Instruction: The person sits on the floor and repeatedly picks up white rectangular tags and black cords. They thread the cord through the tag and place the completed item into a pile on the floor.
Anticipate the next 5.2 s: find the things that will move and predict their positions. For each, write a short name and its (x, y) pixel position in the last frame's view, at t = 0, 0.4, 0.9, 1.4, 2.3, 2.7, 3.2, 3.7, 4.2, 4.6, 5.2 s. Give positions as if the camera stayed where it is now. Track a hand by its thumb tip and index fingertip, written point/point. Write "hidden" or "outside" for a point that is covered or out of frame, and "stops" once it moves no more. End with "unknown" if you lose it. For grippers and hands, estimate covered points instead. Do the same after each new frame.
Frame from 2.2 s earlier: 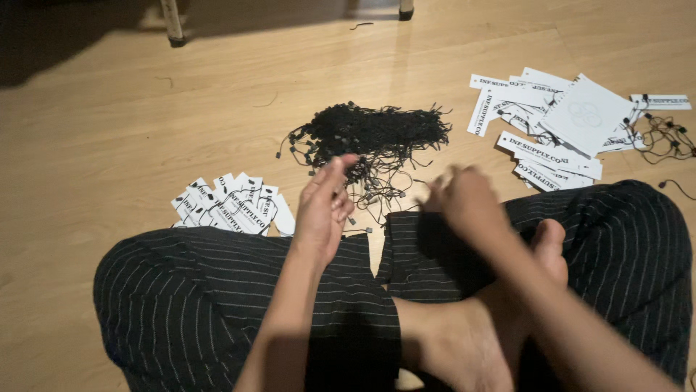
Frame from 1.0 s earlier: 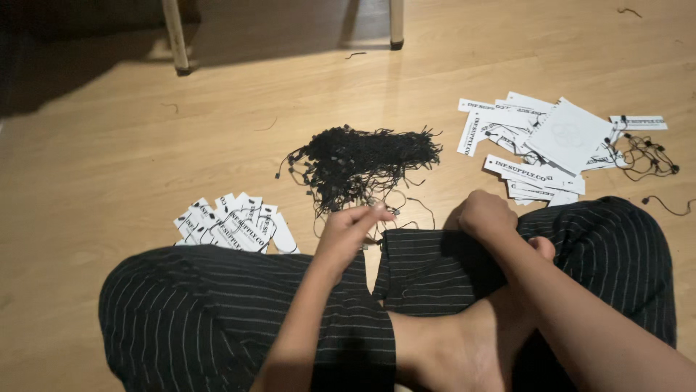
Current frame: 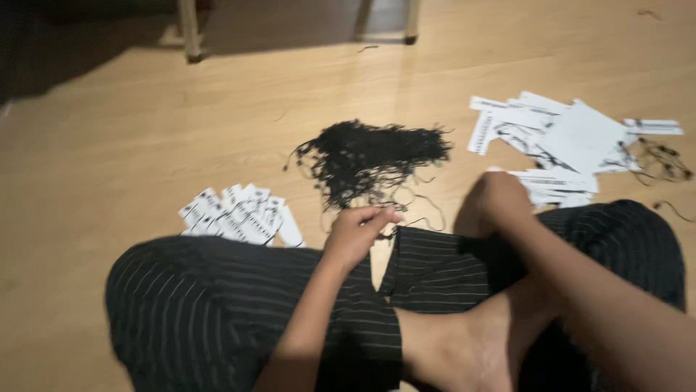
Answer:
white printed tag: (515, 177) (491, 189) (454, 206) (407, 227) (405, 235) (415, 222) (370, 156) (419, 205) (375, 192) (399, 184) (373, 194)
black cord with clasp: (388, 223) (389, 221) (385, 212) (383, 202) (384, 201) (407, 185) (359, 205) (393, 197) (365, 199) (387, 202) (367, 194)
left hand: (393, 209)/(395, 216) (386, 205)/(398, 216) (393, 216)/(394, 229) (383, 203)/(387, 221) (392, 194)/(381, 218) (387, 191)/(387, 200) (344, 178)/(348, 180) (391, 201)/(384, 201) (360, 197)/(351, 199) (367, 196)/(365, 191) (352, 190)/(348, 182)
right hand: (471, 199)/(474, 202) (474, 202)/(479, 191) (379, 189)/(377, 176) (391, 197)/(387, 186) (394, 201)/(387, 201) (436, 181)/(425, 176) (369, 226)/(371, 228) (415, 190)/(410, 182) (379, 202)/(377, 207) (417, 203)/(411, 206) (387, 195)/(386, 191)

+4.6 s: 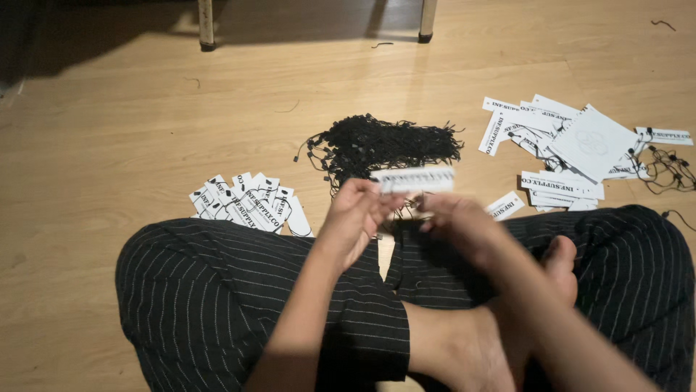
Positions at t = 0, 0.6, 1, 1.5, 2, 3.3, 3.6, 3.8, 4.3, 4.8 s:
white printed tag: (412, 180) (385, 189) (390, 193) (252, 189) (259, 200) stops
white printed tag: (500, 208) (500, 208) (500, 208) (500, 208) (500, 208) (502, 203) (466, 194) (463, 195) (456, 193) (456, 194)
black cord with clasp: (398, 198) (378, 189) (391, 184) (323, 187) (263, 190) stops
black cord with clasp: hidden hidden hidden hidden (382, 208) (392, 202) (388, 197) (393, 209) (399, 214) (393, 207)
left hand: (376, 192)/(374, 187) (361, 186)/(357, 178) (391, 195)/(389, 194) (253, 210)/(244, 206) (372, 202)/(375, 171) (387, 182)/(400, 187) (380, 184)/(391, 184) (397, 195)/(398, 198) (395, 207)/(405, 206) (388, 204)/(396, 202)
right hand: (425, 202)/(419, 205) (396, 192)/(395, 188) (393, 203)/(393, 197) (394, 235)/(393, 219) (391, 213)/(388, 207) (460, 218)/(497, 208) (451, 215)/(472, 192) (449, 217)/(473, 200) (451, 211)/(460, 202) (448, 212)/(465, 192)

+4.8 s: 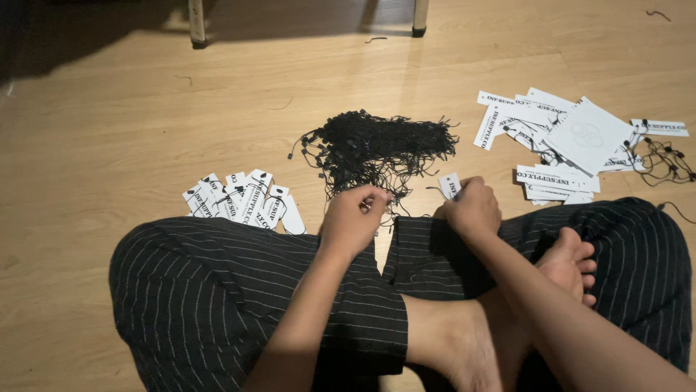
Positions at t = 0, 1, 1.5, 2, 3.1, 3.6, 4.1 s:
white printed tag: (452, 191) (409, 205) (405, 211) (421, 218) (420, 180) (390, 193) (391, 197)
black cord with clasp: (388, 204) (388, 192) (389, 191) (396, 194) (392, 178) (397, 189) (382, 192)
left hand: (383, 200)/(391, 199) (389, 187)/(388, 204) (386, 191)/(382, 209) (396, 199)/(390, 214) (379, 167)/(379, 173) (375, 186)/(377, 189) (370, 194)/(365, 194)
right hand: (444, 208)/(462, 189) (403, 196)/(401, 180) (401, 185)/(391, 179) (398, 194)/(396, 191) (460, 170)/(473, 171) (426, 179)/(424, 176) (400, 199)/(400, 195)

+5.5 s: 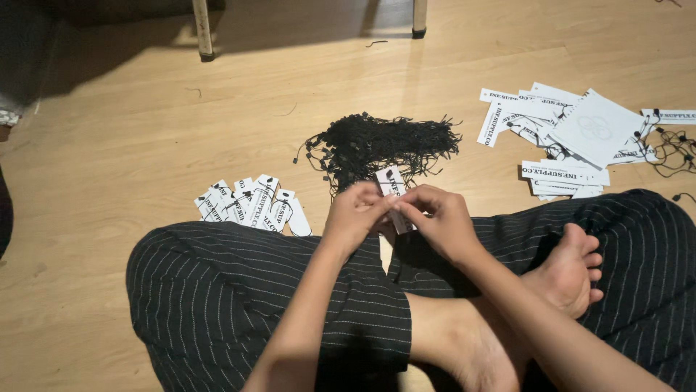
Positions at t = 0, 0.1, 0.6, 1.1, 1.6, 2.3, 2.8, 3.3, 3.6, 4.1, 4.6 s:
white printed tag: (396, 199) (395, 199) (267, 197) (271, 202) stops
stack of white printed tags: (564, 179) (564, 179) (564, 179) (564, 179) (564, 179) (564, 179) (564, 179) (564, 179) (564, 179) (581, 178) (510, 166)
black cord with clasp: (393, 188) (392, 186) (269, 182) (273, 190) stops
black cord with clasp: hidden hidden hidden (391, 201) (410, 181) (434, 196) (437, 206) (379, 187) (376, 195) (381, 202) (386, 202)
left hand: (395, 200)/(379, 188) (391, 195)/(387, 194) (270, 194)/(259, 179) (368, 194)/(369, 155) (385, 191)/(385, 201) (396, 198)/(391, 193) (422, 206)/(402, 163) (373, 161)/(392, 160) (367, 172)/(384, 170) (379, 180)/(395, 179) (385, 186)/(397, 185)
right hand: (394, 204)/(394, 204) (396, 199)/(392, 204) (389, 237)/(390, 221) (404, 207)/(396, 198) (505, 163)/(508, 145) (512, 175)/(538, 159) (452, 164)/(450, 149) (470, 170)/(491, 160) (538, 180)/(551, 172) (525, 180)/(549, 172) (480, 187)/(489, 183)

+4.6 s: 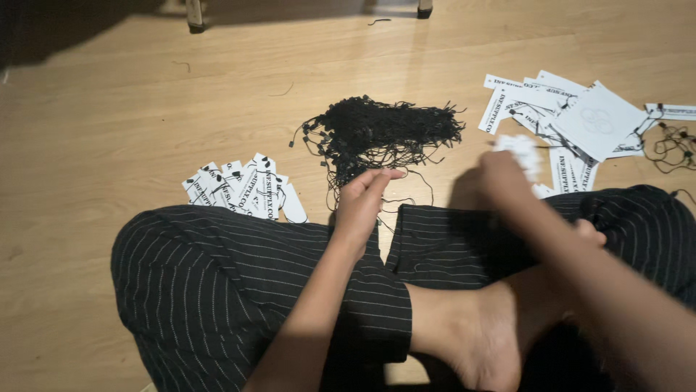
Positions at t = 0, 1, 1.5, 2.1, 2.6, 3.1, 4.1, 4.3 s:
white printed tag: hidden (469, 194) (418, 189) (410, 214) (413, 245) (415, 254) (416, 216) (407, 210)
stack of white printed tags: (518, 157) (463, 167) stops
black cord with clasp: (388, 191) (390, 183) (405, 178) (402, 175) (374, 189) (376, 207) (411, 197) (412, 188)
left hand: (388, 174)/(400, 173) (387, 173)/(397, 176) (406, 177)/(407, 183) (398, 170)/(402, 177) (356, 154)/(371, 142) (332, 150)/(345, 142) (420, 197)/(409, 201) (416, 187)/(410, 200)
right hand: (481, 178)/(489, 173) (467, 197)/(498, 158) (415, 185)/(417, 182) (412, 182)/(411, 165) (383, 208)/(375, 189) (384, 223)/(380, 230) (413, 186)/(415, 174) (415, 181)/(414, 172)

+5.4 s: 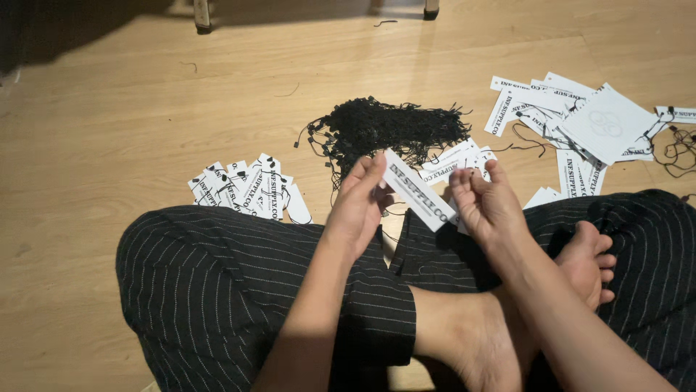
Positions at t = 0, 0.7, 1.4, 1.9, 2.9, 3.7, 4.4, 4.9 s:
white printed tag: (418, 192) (382, 151) (415, 194) (445, 195) (380, 173) (403, 180) (411, 179) (285, 169)
black cord with clasp: (419, 174) (370, 193) (391, 197) (415, 192) (375, 198) (383, 187) (405, 187) (290, 163)
left hand: (381, 153)/(384, 168) (351, 165)/(354, 170) (375, 184)/(373, 184) (404, 183)/(410, 178) (349, 181)/(347, 170) (380, 189)/(366, 166) (394, 198)/(393, 197) (284, 190)/(270, 186)
right hand: (474, 178)/(488, 162) (388, 216)/(390, 216) (444, 190)/(439, 188) (436, 202)/(437, 182) (394, 206)/(390, 204) (399, 192)/(393, 201) (398, 178)/(387, 205) (421, 200)/(427, 192)

